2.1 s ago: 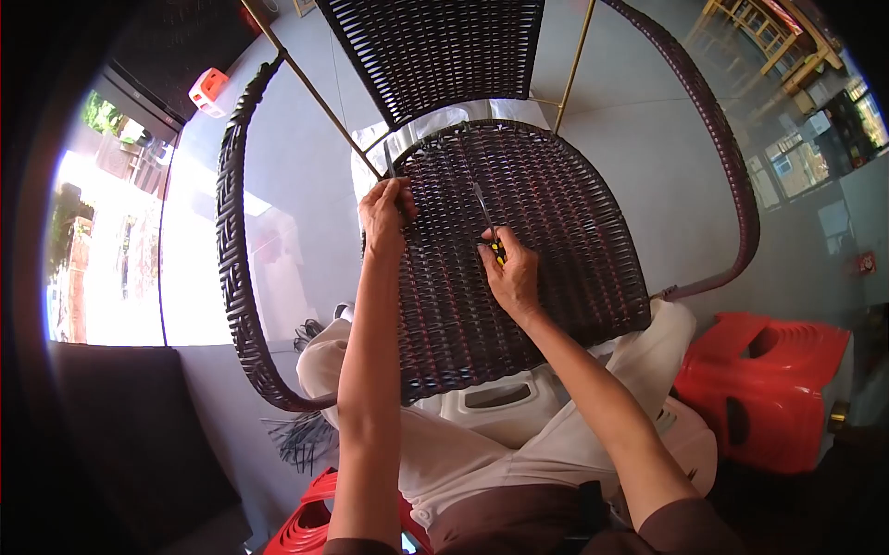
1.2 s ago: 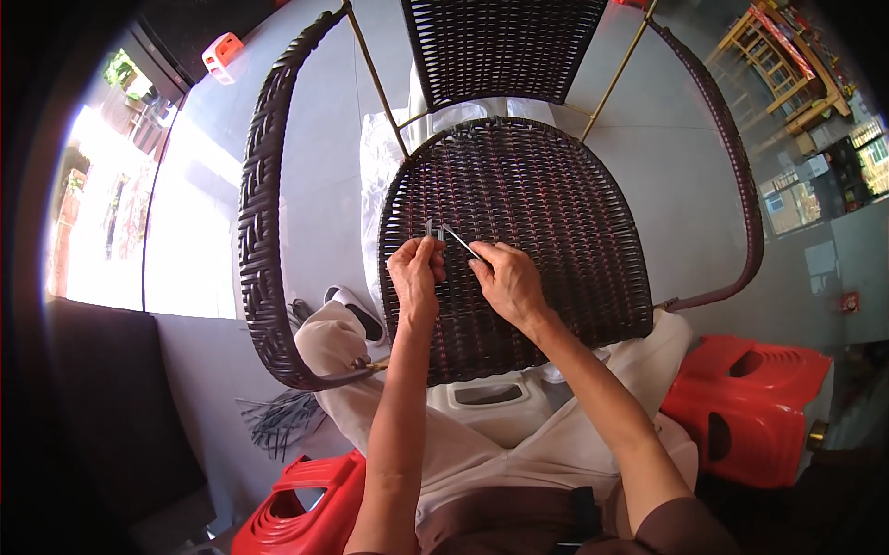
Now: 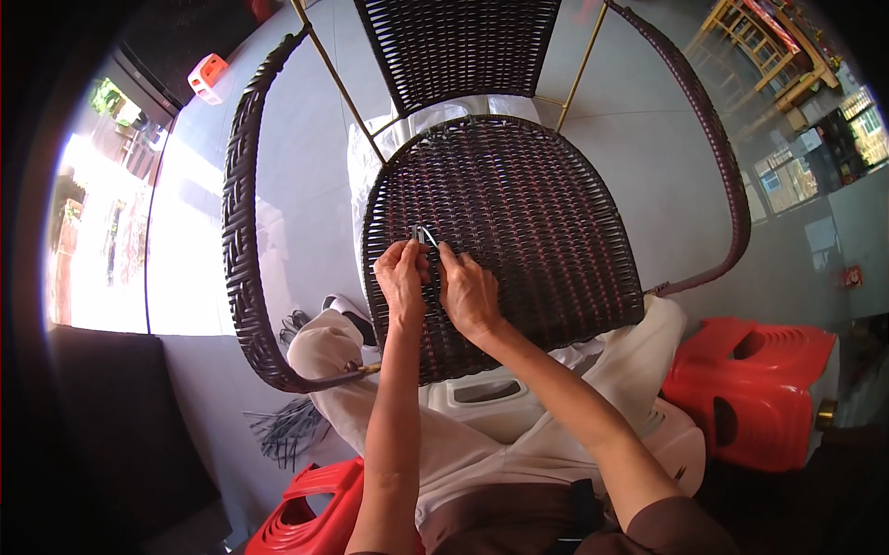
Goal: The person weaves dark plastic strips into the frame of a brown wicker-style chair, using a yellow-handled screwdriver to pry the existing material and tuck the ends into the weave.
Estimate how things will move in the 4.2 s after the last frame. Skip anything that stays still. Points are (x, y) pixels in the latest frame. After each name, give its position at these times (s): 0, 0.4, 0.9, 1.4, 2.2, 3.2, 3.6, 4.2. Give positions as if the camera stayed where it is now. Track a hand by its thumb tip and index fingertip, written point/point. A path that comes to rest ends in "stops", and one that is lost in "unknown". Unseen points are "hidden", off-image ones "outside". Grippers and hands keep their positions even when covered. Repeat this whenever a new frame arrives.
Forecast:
right hand: (447, 269)/(447, 245) (448, 268)/(447, 245) (449, 270)/(449, 252) (450, 269)/(448, 251) (447, 264)/(447, 252) (451, 246)/(453, 238) (451, 248)/(452, 238) (456, 261)/(455, 243)

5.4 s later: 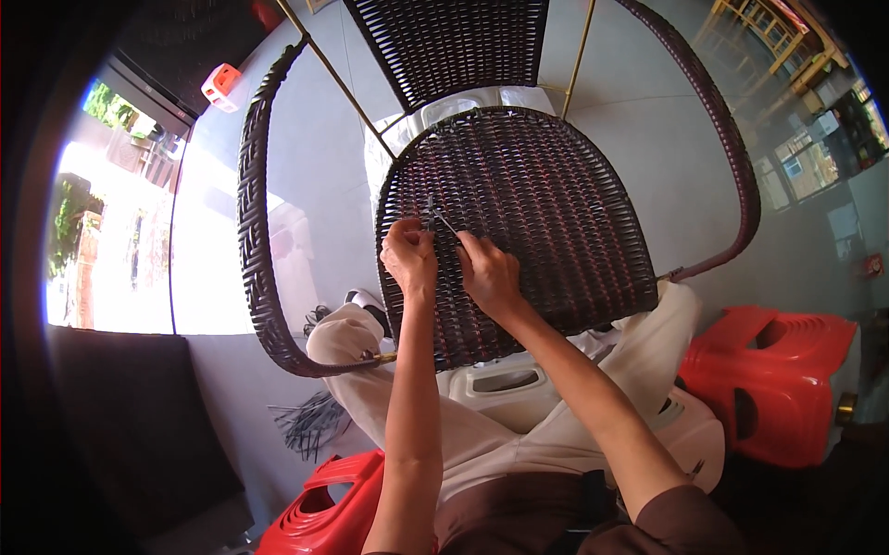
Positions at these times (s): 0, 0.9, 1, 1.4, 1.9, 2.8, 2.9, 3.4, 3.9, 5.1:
yellow-handled screwdriver: (454, 232) (451, 235) (452, 234) (451, 233) (453, 238) (472, 255) (474, 241) (454, 225) stops
dark plastic weaving strip: (426, 218) (426, 208) (423, 201) (417, 177) (412, 173) (401, 195) (408, 198) (414, 207) (417, 207) (427, 210)
left hand: (426, 234)/(416, 225) (425, 200)/(424, 195) (421, 190)/(418, 188) (403, 132)/(405, 138) (396, 126)/(400, 129) (402, 197)/(409, 207) (405, 202)/(412, 212) (413, 211)/(420, 218) (415, 211)/(422, 219) (419, 216)/(429, 222)
right hand: (462, 250)/(462, 235) (460, 253)/(460, 238) (459, 253)/(460, 239) (456, 254)/(460, 237) (457, 252)/(462, 244) (471, 263)/(476, 254) (474, 252)/(476, 235) (462, 235)/(458, 223) stops

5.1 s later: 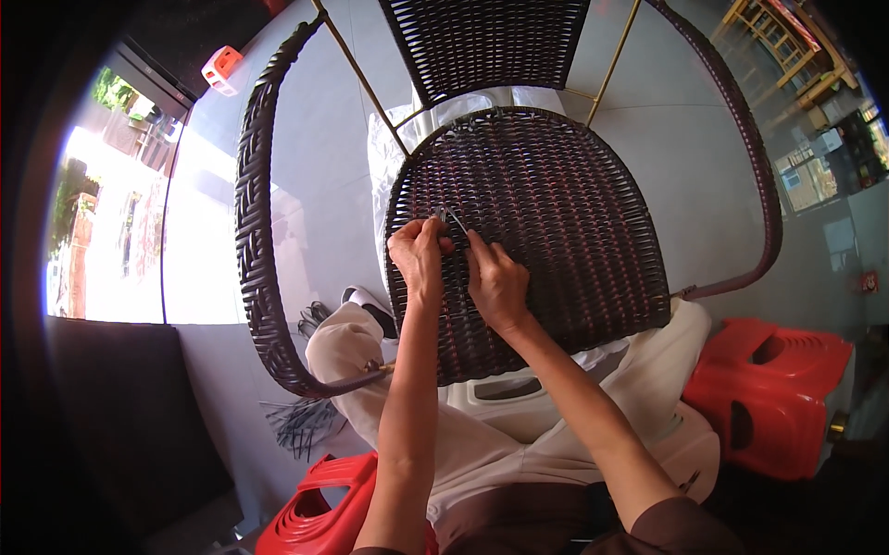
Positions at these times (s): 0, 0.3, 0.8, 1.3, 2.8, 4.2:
yellow-handled screwdriver: (464, 229) (463, 232) (462, 232) (458, 228) (460, 233) (477, 215)
right hand: (474, 254)/(473, 232) (473, 254)/(473, 233) (471, 254)/(471, 235) (467, 251)/(466, 239) (468, 251)/(469, 238) (481, 228)/(479, 215)

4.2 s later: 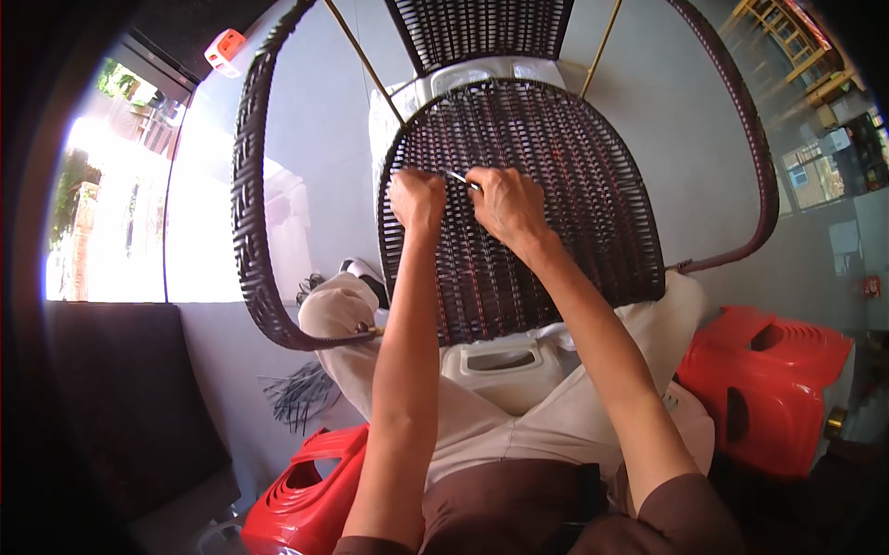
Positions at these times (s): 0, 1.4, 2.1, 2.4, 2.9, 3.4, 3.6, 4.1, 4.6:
right hand: (472, 194)/(470, 181) (473, 199)/(473, 185) (472, 191)/(471, 184) (475, 190)/(474, 184) (481, 171)/(467, 166) (487, 171)/(472, 166) (481, 187)/(473, 176) (479, 196)/(477, 181) (471, 193)/(469, 186)

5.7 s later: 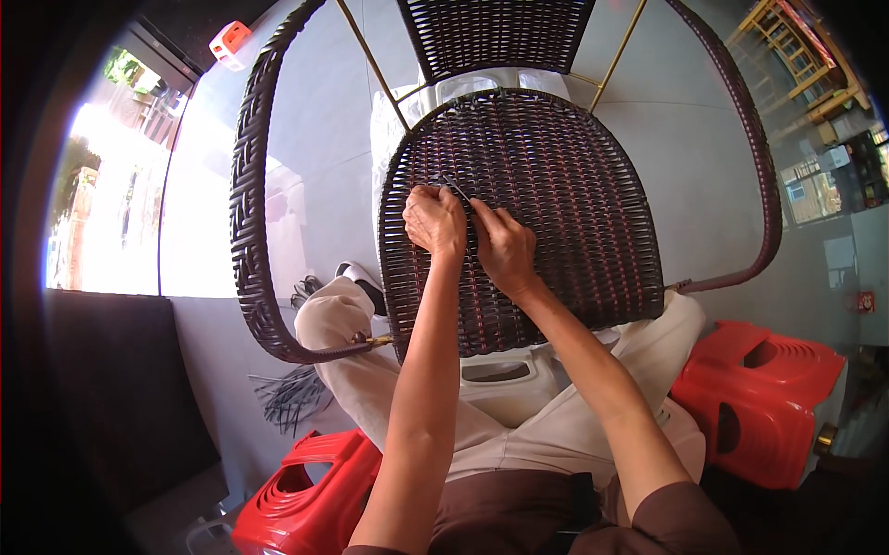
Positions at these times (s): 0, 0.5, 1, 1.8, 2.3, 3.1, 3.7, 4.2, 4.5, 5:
yellow-handled screwdriver: (467, 198) (467, 198) (466, 197) (465, 199) (463, 198) (463, 201) (466, 203) (466, 203) (485, 195) (468, 194)
dark plastic weaving strip: (442, 183) (442, 182) (441, 178) (437, 181) (430, 169) (433, 158) (431, 117) (409, 141) (420, 162) (426, 168)
left hand: (442, 189)/(438, 197) (441, 190)/(436, 193) (441, 180)/(426, 186) (437, 192)/(424, 199) (429, 170)/(427, 163) (427, 122)/(433, 126) (434, 127)/(439, 138) (413, 146)/(425, 151) (418, 167)/(429, 176) (423, 171)/(434, 180)

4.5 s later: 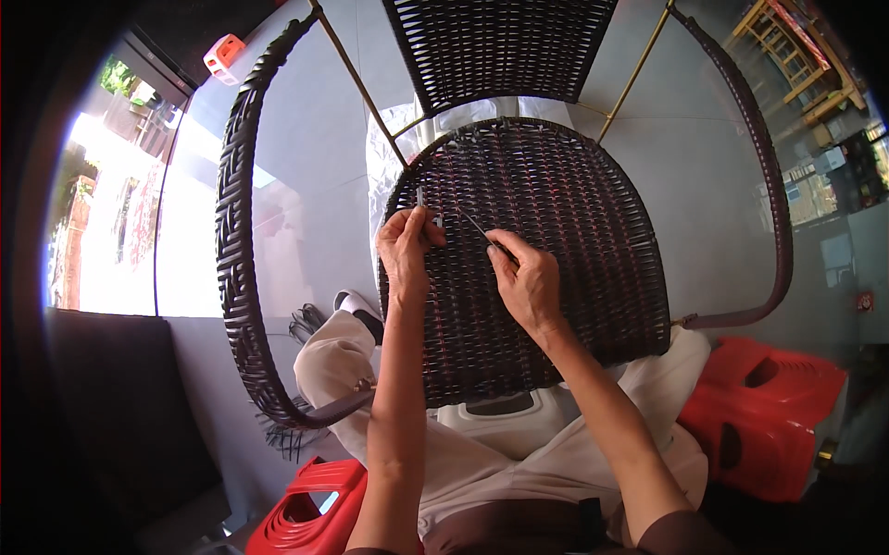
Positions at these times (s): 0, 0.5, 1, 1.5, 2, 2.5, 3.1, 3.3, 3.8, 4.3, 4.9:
yellow-handled screwdriver: (489, 239) (471, 236) (466, 235) (465, 236) (463, 234) (463, 235) (462, 236) (464, 236) (464, 237) (480, 240) (473, 221)
dark plastic weaving strip: (420, 201) (426, 208) (431, 210) (436, 215) (437, 215) (436, 215) (436, 211) (448, 213) (443, 215) (434, 215) (442, 213)
left hand: (418, 207)/(430, 215) (423, 212)/(435, 220) (428, 213)/(439, 222) (429, 216)/(435, 221) (432, 218)/(431, 227) (429, 220)/(432, 232) (436, 213)/(432, 225) (443, 213)/(434, 224) (439, 218)/(435, 225) stops
right hand: (493, 249)/(492, 235) (476, 250)/(476, 236) (474, 260)/(476, 236) (475, 260)/(476, 239) (472, 258)/(474, 239) (474, 259)/(473, 240) (472, 259)/(472, 242) (473, 258)/(473, 242) (472, 258)/(473, 242) (484, 255)/(485, 238) (476, 227)/(482, 231)

